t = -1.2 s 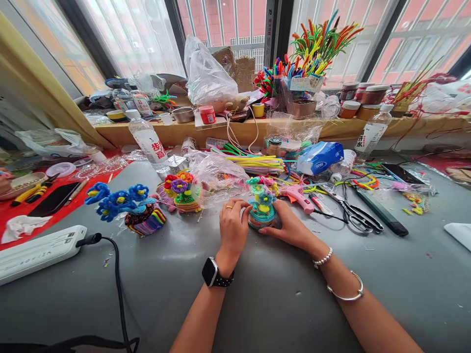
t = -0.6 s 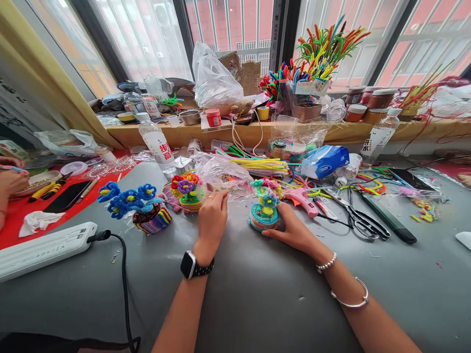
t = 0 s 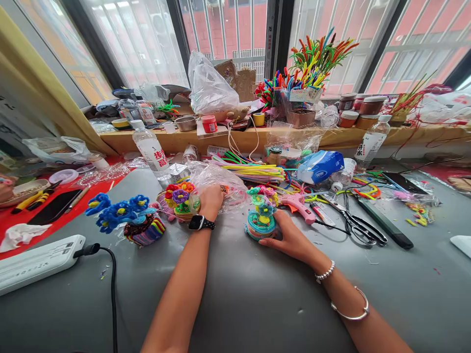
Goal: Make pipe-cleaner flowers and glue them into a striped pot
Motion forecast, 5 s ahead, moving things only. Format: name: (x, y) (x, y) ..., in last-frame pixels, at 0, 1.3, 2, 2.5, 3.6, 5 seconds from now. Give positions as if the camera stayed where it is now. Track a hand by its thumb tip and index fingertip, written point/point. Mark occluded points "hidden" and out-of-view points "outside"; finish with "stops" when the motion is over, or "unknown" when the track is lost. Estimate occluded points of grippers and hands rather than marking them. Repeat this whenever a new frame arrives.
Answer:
left hand: (222, 192)/(219, 193) (219, 187)/(218, 192) (254, 190)/(251, 193) (262, 186)/(259, 192) (263, 181)/(267, 177) (266, 186)/(267, 184)

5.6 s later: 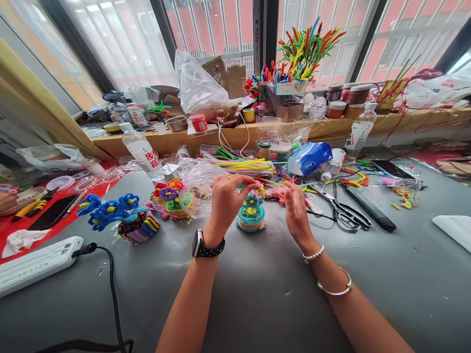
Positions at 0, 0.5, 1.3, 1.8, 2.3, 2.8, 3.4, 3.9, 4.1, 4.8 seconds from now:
left hand: (258, 186)/(255, 185) (237, 204)/(238, 203) (237, 207)/(237, 203) (239, 208)/(240, 206) (240, 208)/(241, 208) (238, 208)/(237, 208) (231, 208)/(230, 210) (248, 221)/(250, 218) (249, 221)/(251, 215) (214, 199)/(219, 189)
right hand: (288, 192)/(284, 182) (292, 191)/(290, 182) (288, 193)/(287, 183) (286, 193)/(286, 184) (270, 201)/(267, 194) (253, 230)/(252, 201) (245, 232)/(247, 204) (248, 227)/(247, 214) (248, 227)/(245, 215) (246, 232)/(251, 205)

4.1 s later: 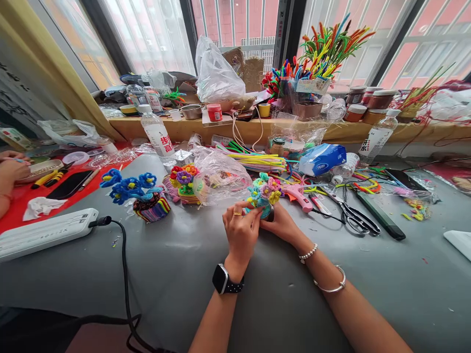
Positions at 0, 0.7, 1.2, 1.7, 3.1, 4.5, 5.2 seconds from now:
left hand: (259, 212)/(261, 207) (225, 188)/(230, 179) (225, 174)/(225, 170) (227, 173)/(227, 169) (243, 212)/(243, 213) (250, 204)/(248, 203) (247, 203)/(246, 204)
right hand: (256, 218)/(255, 206) (255, 223)/(261, 197) stops

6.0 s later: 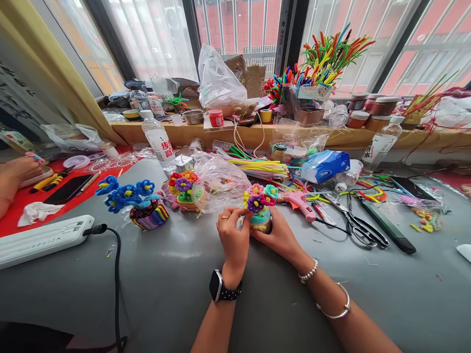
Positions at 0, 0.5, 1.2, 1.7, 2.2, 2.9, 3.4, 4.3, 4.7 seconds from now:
left hand: (249, 212)/(248, 213) (250, 212)/(249, 214) (253, 215)/(251, 215) (247, 219)/(247, 218) (244, 220)/(244, 219) (241, 220)/(240, 220) (244, 217)/(239, 214) stops
right hand: (252, 230)/(256, 212) (252, 229)/(256, 213) (253, 229)/(256, 213) (246, 229)/(251, 213) (254, 231)/(257, 203) (250, 233)/(249, 208) (248, 231)/(257, 199) (248, 233)/(257, 201) (248, 231)/(253, 208)

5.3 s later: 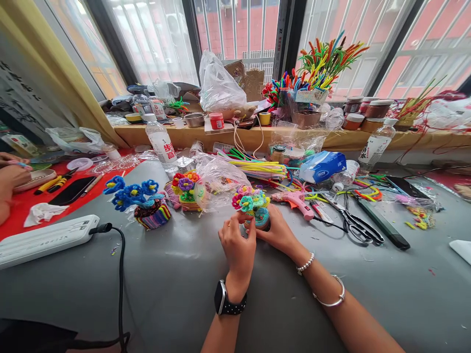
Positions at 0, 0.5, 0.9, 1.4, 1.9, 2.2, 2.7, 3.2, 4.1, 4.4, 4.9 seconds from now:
left hand: (253, 221)/(247, 216) (251, 221)/(240, 209) (249, 224)/(240, 212) (250, 220)/(239, 210) (251, 220)/(241, 211) (249, 222)/(242, 213) (251, 221)/(245, 214) (248, 217)/(244, 212) (252, 219)/(247, 216) (251, 221)/(249, 215) (250, 219)/(248, 219)

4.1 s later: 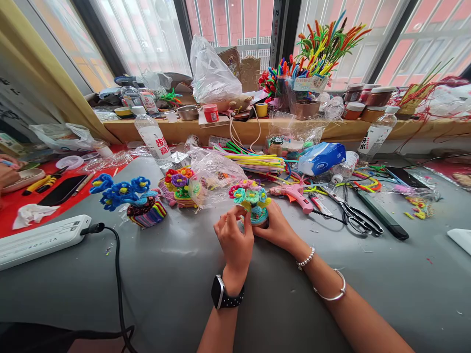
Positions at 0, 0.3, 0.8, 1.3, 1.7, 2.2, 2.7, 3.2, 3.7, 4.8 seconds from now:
left hand: (249, 215)/(244, 211) (249, 216)/(246, 211) (247, 214)/(245, 215) (245, 214)/(246, 211) (246, 214)/(240, 212) (250, 217)/(241, 212) (255, 217)/(250, 215) (239, 224)/(237, 219) (241, 252)/(243, 228) (245, 212)/(238, 202)
right hand: (251, 225)/(252, 204) (250, 226)/(252, 205) (250, 226)/(253, 207) (250, 227)/(253, 207) (250, 229)/(257, 192) (249, 231)/(256, 192) (251, 230)/(252, 203) (250, 227)/(255, 194) (255, 218)/(267, 189) (253, 220)/(259, 196)

